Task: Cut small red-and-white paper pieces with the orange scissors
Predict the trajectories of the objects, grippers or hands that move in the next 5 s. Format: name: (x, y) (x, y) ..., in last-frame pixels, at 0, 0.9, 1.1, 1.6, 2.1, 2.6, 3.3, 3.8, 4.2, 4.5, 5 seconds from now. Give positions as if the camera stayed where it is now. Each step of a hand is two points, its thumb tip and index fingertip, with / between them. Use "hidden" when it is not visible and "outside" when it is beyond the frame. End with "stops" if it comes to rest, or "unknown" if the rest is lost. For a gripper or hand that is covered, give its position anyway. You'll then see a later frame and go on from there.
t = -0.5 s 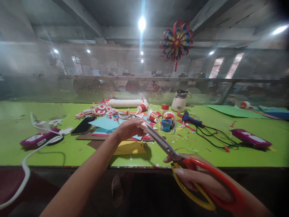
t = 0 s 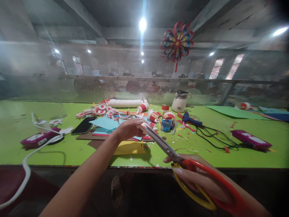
small round red-and-white paper cup piece: (143, 127) (144, 129) (144, 129) (144, 130) (145, 129) (146, 127) (150, 122) stops
right hand: (180, 170)/(171, 171) (180, 170)/(178, 175) (180, 170)/(179, 177) (182, 169)/(177, 172) (180, 168)/(177, 168) (178, 168)/(190, 181) (171, 164)/(166, 158) (182, 168)/(171, 149) (185, 171)/(173, 149) (182, 169)/(171, 149) (181, 167)/(171, 151)

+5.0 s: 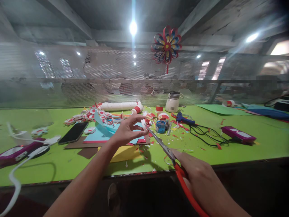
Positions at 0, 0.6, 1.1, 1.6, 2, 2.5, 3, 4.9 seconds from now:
scissors with orange and yellow handles: (174, 162) (184, 158) (186, 165) (185, 164) (184, 163) (184, 163) (184, 163) hidden
small round red-and-white paper cup piece: (144, 125) (143, 124) (144, 128) (144, 130) (144, 130) (144, 130) (144, 130) (132, 118)
left hand: (147, 133)/(147, 119) (146, 133)/(147, 118) (141, 135)/(150, 123) (142, 136)/(150, 124) (142, 136)/(150, 124) (141, 136)/(150, 125) (141, 136)/(150, 125) (126, 113)/(137, 112)
right hand: (178, 169)/(167, 153) (182, 165)/(172, 154) (189, 179)/(179, 162) (188, 177)/(178, 163) (186, 176)/(177, 162) stops

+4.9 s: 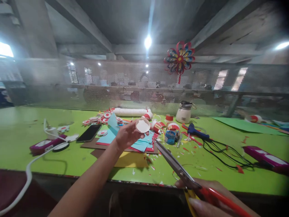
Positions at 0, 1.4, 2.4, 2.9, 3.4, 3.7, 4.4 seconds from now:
scissors with orange and yellow handles: hidden hidden hidden hidden (184, 168) (188, 173) (191, 178)
small round red-and-white paper cup piece: (143, 125) (135, 120) (135, 120) (137, 120) (144, 128) (148, 132) (152, 137)
left hand: (137, 120)/(148, 120) (131, 115)/(140, 117) (131, 116)/(141, 118) (132, 116)/(142, 118) (142, 126)/(148, 121) (147, 135)/(155, 127) (151, 143)/(158, 132)

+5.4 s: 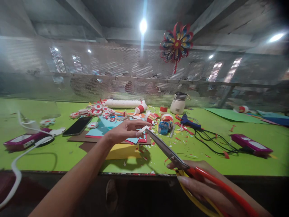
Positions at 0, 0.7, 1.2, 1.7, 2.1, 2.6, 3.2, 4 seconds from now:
right hand: (184, 180)/(174, 164) (183, 179)/(175, 167) (184, 179)/(175, 165) (183, 179)/(174, 165) (179, 177)/(169, 165) (178, 180)/(174, 177) (179, 178)/(168, 167) (180, 178)/(168, 167)

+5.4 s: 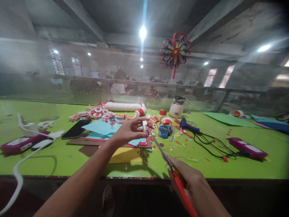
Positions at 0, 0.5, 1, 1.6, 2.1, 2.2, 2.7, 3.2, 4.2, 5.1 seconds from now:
scissors with orange and yellow handles: (172, 169) (173, 168) (183, 160) (184, 173) (180, 165) (180, 165) (176, 161) stops
small round red-and-white paper cup piece: (145, 126) (146, 126) (143, 124) (138, 129) (136, 133) (136, 134) (138, 134) stops
left hand: (147, 137)/(151, 120) (148, 136)/(151, 120) (144, 132)/(147, 120) (135, 121)/(146, 126) (135, 123)/(144, 132) (136, 124)/(144, 133) (138, 126)/(144, 133) (137, 127)/(143, 134) (137, 127)/(144, 135) (139, 128)/(145, 136)
right hand: (169, 177)/(160, 158) (171, 173)/(162, 157) (177, 167)/(171, 158) (188, 189)/(179, 186) (185, 177)/(179, 179) (186, 176)/(177, 177) (179, 165)/(168, 170) (179, 163)/(166, 167) (177, 161)/(166, 168) (175, 165)/(170, 173)

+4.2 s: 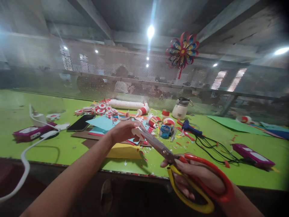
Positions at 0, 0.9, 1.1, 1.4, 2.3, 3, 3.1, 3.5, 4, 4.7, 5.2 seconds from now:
scissors with orange and yellow handles: (172, 159) (173, 160) (173, 160) (173, 160) (175, 162) (175, 162) (175, 162) (175, 172) (179, 160) (177, 162) (172, 158)
small round red-and-white paper cup piece: (138, 133) (138, 133) (139, 134) (138, 134) (139, 137) (139, 138) (139, 138) (139, 130) (144, 125) (144, 121) (143, 117)
left hand: (138, 125)/(145, 133) (140, 126)/(146, 134) (140, 126)/(145, 134) (140, 127)/(145, 135) (142, 130)/(145, 137) (143, 131)/(144, 138) (143, 131)/(145, 137) (142, 124)/(145, 130) (141, 125)/(149, 121) (144, 128)/(147, 118) (145, 124)/(147, 110)
right hand: (176, 161)/(164, 166) (173, 165)/(168, 172) (172, 165)/(163, 168) (172, 166)/(165, 170) (174, 168)/(192, 192) (173, 167)/(192, 188) (173, 168)/(192, 188) (169, 179)/(173, 185) (177, 170)/(171, 162) (172, 168)/(170, 165) (172, 165)/(164, 152)

